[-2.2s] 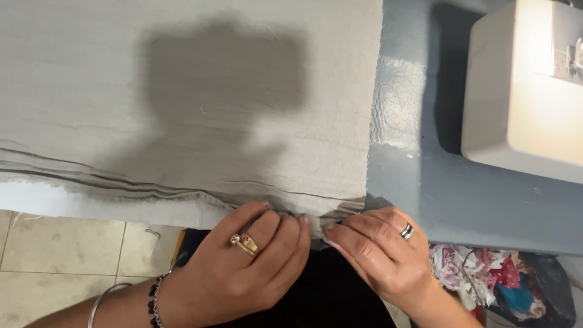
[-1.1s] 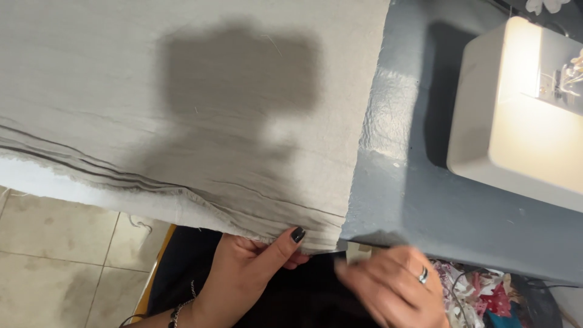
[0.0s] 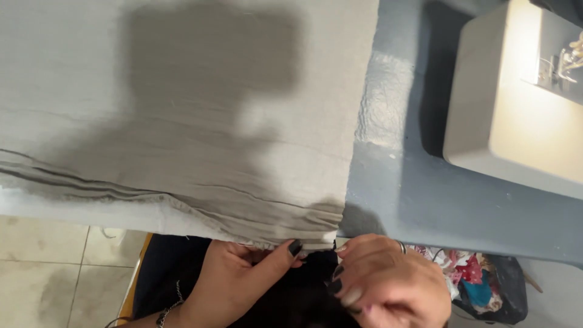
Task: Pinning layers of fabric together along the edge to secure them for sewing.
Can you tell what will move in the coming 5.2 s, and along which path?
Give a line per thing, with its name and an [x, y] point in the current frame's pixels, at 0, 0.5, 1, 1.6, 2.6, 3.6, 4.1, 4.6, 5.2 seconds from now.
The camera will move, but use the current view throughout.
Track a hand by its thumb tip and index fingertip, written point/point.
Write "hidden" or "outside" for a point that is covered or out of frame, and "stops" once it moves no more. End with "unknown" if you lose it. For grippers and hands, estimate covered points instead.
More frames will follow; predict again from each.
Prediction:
grey fabric layered over white lining: [164, 105] [160, 105] [156, 104] [150, 101] [80, 75] [29, 27] [61, 41] [58, 48] [34, 50]
sewing pin: [335, 250] [309, 242] hidden hidden hidden hidden hidden hidden hidden
left hand: [292, 246]/[297, 255] [292, 243]/[299, 251] [293, 248]/[302, 235] [292, 243]/[280, 273] [273, 282]/[296, 268] [151, 190]/[167, 182] [117, 231]/[152, 203] [112, 236]/[140, 207] [100, 238]/[134, 207]
right hand: [356, 307]/[344, 298] [321, 244]/[323, 243] [314, 239]/[316, 239] [325, 241]/[320, 233] [346, 234]/[335, 222] [224, 207]/[219, 202] [211, 230]/[213, 210] [221, 219]/[218, 211] [203, 205]/[185, 189]

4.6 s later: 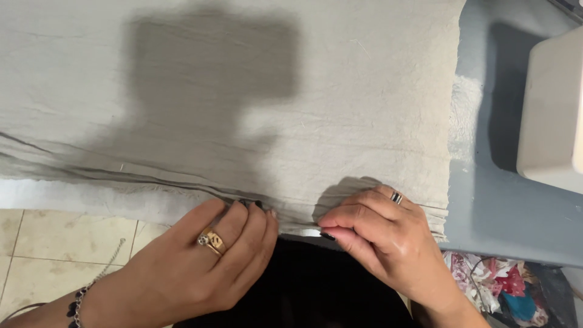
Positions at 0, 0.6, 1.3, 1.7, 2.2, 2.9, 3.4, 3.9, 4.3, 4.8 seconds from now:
grey fabric layered over white lining: [214, 91] [203, 95] [175, 92] [92, 80] [157, 86] [151, 94] [166, 109] [185, 107] [204, 100] [186, 104]
left hand: [257, 245]/[270, 220] [244, 246]/[265, 220] [238, 262]/[259, 231] [243, 270]/[259, 241] [237, 242]/[258, 220] [232, 243]/[252, 232] [228, 243]/[252, 224] [235, 235]/[263, 226] [238, 232]/[266, 219] [245, 229]/[266, 216]
right hand: [331, 232]/[325, 225] [322, 220]/[306, 205] [279, 164]/[267, 121] outside unknown

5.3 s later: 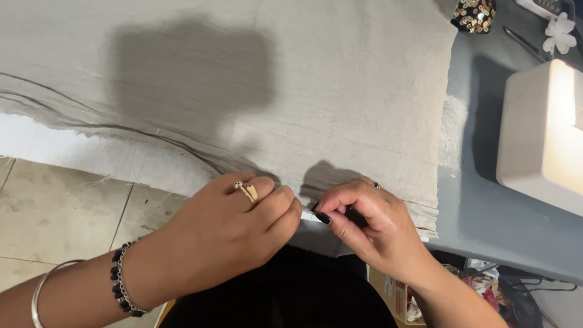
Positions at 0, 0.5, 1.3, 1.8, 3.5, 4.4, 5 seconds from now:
grey fabric layered over white lining: [210, 91] [204, 91] [210, 92] [213, 92] [227, 76] [204, 42] [204, 32]
sequined pincushion: [474, 15] [474, 15] [474, 15] [474, 15] hidden outside outside
left hand: [281, 206]/[293, 205] [266, 193]/[276, 207] [289, 212]/[298, 203] [278, 232]/[293, 207] [275, 216]/[289, 206] [269, 222]/[287, 203] [274, 225]/[283, 202]
right hand: [328, 215]/[326, 213] [313, 205]/[317, 205] [315, 211]/[319, 204] [306, 228]/[313, 211] unknown

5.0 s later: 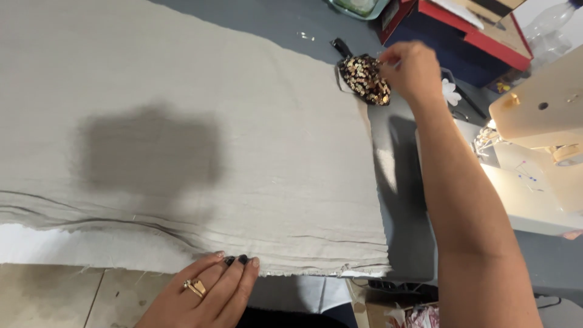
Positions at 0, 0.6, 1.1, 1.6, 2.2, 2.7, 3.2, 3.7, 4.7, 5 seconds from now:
grey fabric layered over white lining: [178, 141] [185, 144] [174, 166] [167, 167] [175, 174] [179, 178] [179, 175] [176, 173] [176, 145] [169, 141]
pink-headed sewing pin: hidden hidden hidden hidden [269, 256] [267, 260] [264, 263] [270, 262] [271, 270] [271, 270]
left hand: [252, 290]/[257, 266] [253, 282]/[256, 267] [239, 271]/[253, 261] [241, 276]/[257, 265] [239, 270]/[251, 264] [243, 271]/[253, 264] [250, 274]/[254, 267] [257, 270]/[246, 269] [261, 277]/[259, 279] [267, 265]/[262, 264]
right hand: [382, 72]/[378, 63] [375, 61]/[364, 57] unknown

